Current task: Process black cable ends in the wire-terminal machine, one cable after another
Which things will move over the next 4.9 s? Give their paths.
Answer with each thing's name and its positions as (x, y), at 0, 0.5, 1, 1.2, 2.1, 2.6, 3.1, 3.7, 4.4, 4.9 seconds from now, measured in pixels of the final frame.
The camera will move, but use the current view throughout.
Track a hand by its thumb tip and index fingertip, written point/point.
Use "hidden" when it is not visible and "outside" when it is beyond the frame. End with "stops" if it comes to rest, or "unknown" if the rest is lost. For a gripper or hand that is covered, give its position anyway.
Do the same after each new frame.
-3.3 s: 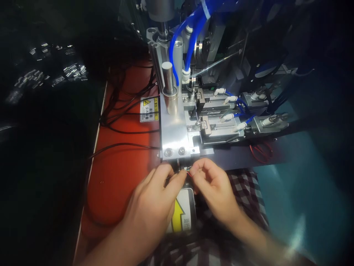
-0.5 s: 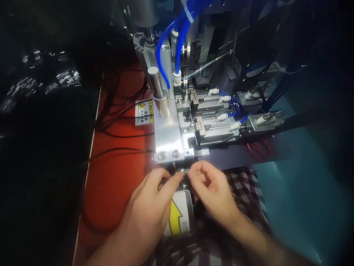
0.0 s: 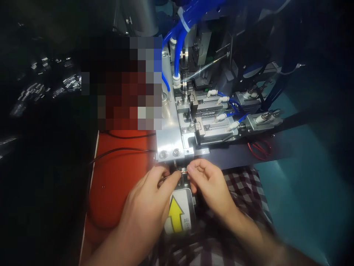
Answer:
black cable: (101, 228) (99, 227) (96, 235) (91, 236) (147, 182) (146, 155) (145, 153) (118, 160) stops
black cable: hidden hidden hidden hidden hidden hidden hidden (46, 252) outside outside
left hand: (166, 184)/(179, 176) (165, 183)/(179, 173) (164, 184)/(178, 174) (148, 198)/(156, 184) (118, 202)/(139, 178) (121, 180)/(140, 159) (122, 169)/(142, 151) outside (105, 254)/(126, 220) (154, 247)/(170, 236)
right hand: (187, 165)/(190, 174) (187, 165)/(191, 175) (186, 164)/(189, 175) (185, 165)/(190, 176) (187, 168)/(190, 178) (212, 197)/(211, 202) (187, 251)/(193, 255) outside outside (207, 203)/(192, 208)

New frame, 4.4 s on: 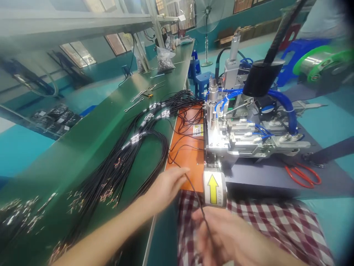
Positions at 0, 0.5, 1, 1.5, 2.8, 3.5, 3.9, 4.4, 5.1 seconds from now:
black cable: (195, 192) (174, 179) (181, 175) (181, 174) (184, 172) stops
left hand: (183, 176)/(189, 171) (206, 175)/(212, 179) (223, 168)/(226, 167) (222, 168)/(224, 168) (227, 174)/(225, 174) (226, 171)/(224, 173) (225, 168)/(223, 174) (223, 171)/(222, 173) (226, 173)/(224, 179)
right hand: (203, 206)/(195, 216) (233, 163)/(225, 172) (235, 161)/(230, 169) (226, 170)/(227, 173) (232, 168)/(225, 164) (234, 174)/(228, 172) (230, 169)/(230, 173) stops

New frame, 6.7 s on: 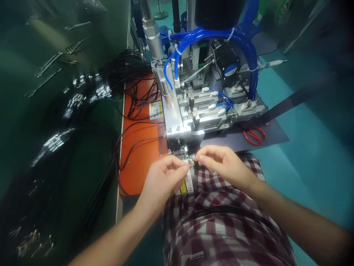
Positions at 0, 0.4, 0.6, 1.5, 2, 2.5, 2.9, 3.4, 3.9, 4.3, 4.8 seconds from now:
left hand: (190, 165)/(186, 174) (190, 168)/(185, 175) (190, 168)/(184, 175) (182, 160)/(179, 168) (183, 161)/(178, 169) (181, 159)/(178, 168) (186, 164)/(180, 172) (186, 163)/(180, 172) (184, 161)/(179, 171) (185, 161)/(179, 171) (183, 157)/(186, 160)
right hand: (196, 157)/(196, 163) (194, 161)/(194, 165) (191, 160)/(192, 166) (187, 161)/(187, 167) (185, 159)/(188, 163) (185, 158)/(187, 161) (187, 160)/(191, 165) (186, 158)/(189, 165) (184, 161)/(189, 166) (185, 157)/(189, 163) (186, 151)/(191, 157)

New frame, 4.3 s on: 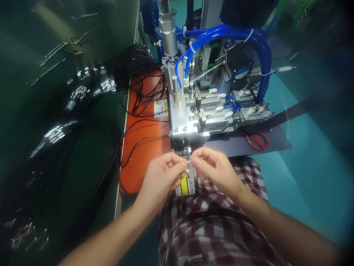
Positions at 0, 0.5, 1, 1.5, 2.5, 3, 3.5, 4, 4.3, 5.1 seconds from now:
black cable: (127, 192) (130, 188) (131, 180) (132, 179) (132, 179) (132, 180) (131, 180) (131, 179) (132, 177) (135, 171)
left hand: (190, 163)/(183, 172) (187, 158)/(190, 161) (180, 155)/(187, 153) (179, 155)/(188, 151) (177, 156)/(188, 150) (177, 155)/(188, 150) (177, 155)/(188, 150) (177, 155)/(188, 150) (177, 156)/(188, 150) (174, 156)/(187, 150)
right hand: (190, 159)/(194, 165) (191, 152)/(196, 159) (192, 147)/(197, 153) (192, 146)/(195, 152) (194, 148)/(195, 153) (194, 147)/(194, 150) (194, 145)/(195, 152) (193, 146)/(193, 150) (192, 145)/(193, 151) (195, 146)/(195, 151)

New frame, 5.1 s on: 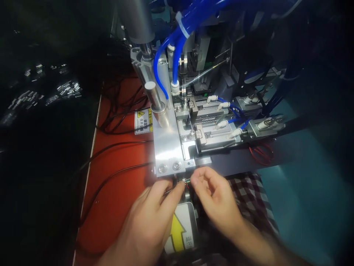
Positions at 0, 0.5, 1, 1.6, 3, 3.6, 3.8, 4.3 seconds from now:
black cable: (91, 253) (90, 252) (89, 255) (86, 264) outside (147, 199) stops
left hand: (163, 199)/(182, 185) (168, 199)/(182, 185) (166, 198)/(182, 185) (166, 198)/(182, 185) (152, 210)/(169, 195) (116, 220)/(140, 197) (109, 230)/(140, 194) (110, 229)/(140, 195)
right hand: (192, 178)/(192, 184) (192, 177)/(192, 185) (190, 177)/(192, 187) (193, 185)/(195, 195) (188, 181)/(195, 190) (188, 188)/(195, 194) (187, 188)/(194, 193) (185, 189)/(194, 193)

